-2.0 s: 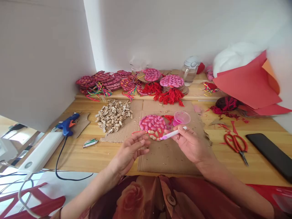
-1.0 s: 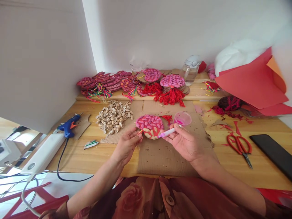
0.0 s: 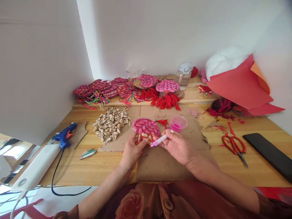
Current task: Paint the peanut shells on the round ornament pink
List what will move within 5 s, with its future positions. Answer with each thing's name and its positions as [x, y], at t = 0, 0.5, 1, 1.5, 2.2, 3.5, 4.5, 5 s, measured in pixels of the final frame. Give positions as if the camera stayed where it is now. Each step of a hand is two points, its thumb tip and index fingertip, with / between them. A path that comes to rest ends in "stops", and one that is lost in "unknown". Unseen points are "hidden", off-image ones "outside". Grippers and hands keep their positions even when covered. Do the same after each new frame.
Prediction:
round pink peanut-shell ornament: [146, 130] [143, 125] [146, 105] [147, 109] [148, 109] [155, 110] stops
white paint brush pen: [161, 139] [161, 140] [194, 115] [181, 121] [189, 117] [171, 120] [169, 121] [167, 124]
left hand: [150, 138]/[146, 130] [148, 135]/[145, 132] [152, 117]/[150, 117] [152, 120]/[150, 119] [149, 119]/[151, 119] [157, 125]/[155, 127] stops
right hand: [167, 131]/[167, 135] [168, 130]/[166, 135] [192, 112]/[191, 114] [179, 120]/[179, 122] [188, 116]/[188, 115] [168, 122]/[168, 120] [166, 123]/[166, 122] [165, 126]/[165, 125]

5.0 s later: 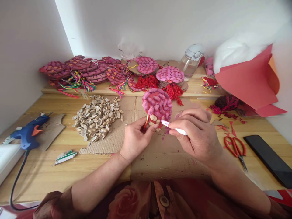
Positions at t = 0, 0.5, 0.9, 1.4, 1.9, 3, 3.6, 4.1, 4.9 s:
white paint brush pen: [174, 127] [175, 128] [174, 128] [175, 126] [180, 122] [181, 120] [183, 119] [185, 117] [186, 120]
left hand: [159, 126]/[156, 129] [155, 122]/[153, 125] [156, 121]/[154, 126] [155, 121]/[153, 126] [156, 121]/[153, 125] [158, 125]/[155, 127] [158, 124]/[155, 128] [156, 123]/[154, 127] [153, 121]/[153, 123]
right hand: [171, 129]/[171, 128] [172, 131]/[172, 129] [171, 130]/[171, 128] [172, 129]/[172, 127] [177, 124]/[177, 122] [179, 121]/[180, 119] [182, 119]/[183, 119] [184, 118]/[184, 116] [185, 121]/[184, 120]

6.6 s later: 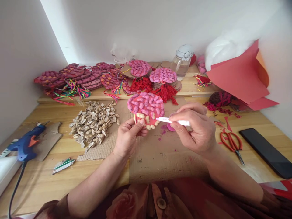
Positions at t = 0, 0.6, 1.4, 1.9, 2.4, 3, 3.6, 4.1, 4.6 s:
round pink peanut-shell ornament: [146, 109] [153, 111] [147, 107] [146, 107] [151, 110] [154, 113] stops
white paint brush pen: [173, 121] [178, 119] [185, 116] [179, 119] [186, 118] [182, 116] [183, 116] [183, 116] [182, 118]
left hand: [145, 121]/[145, 123] [150, 124]/[149, 126] [148, 122]/[147, 119] [147, 121]/[147, 119] [148, 123]/[148, 123] stops
right hand: [172, 122]/[172, 122] [177, 120]/[176, 121] [183, 114]/[184, 116] [176, 118]/[177, 120] [189, 117]/[187, 115] [183, 117]/[180, 115] [184, 118]/[182, 116] [185, 118]/[183, 117] [182, 120]/[181, 118]

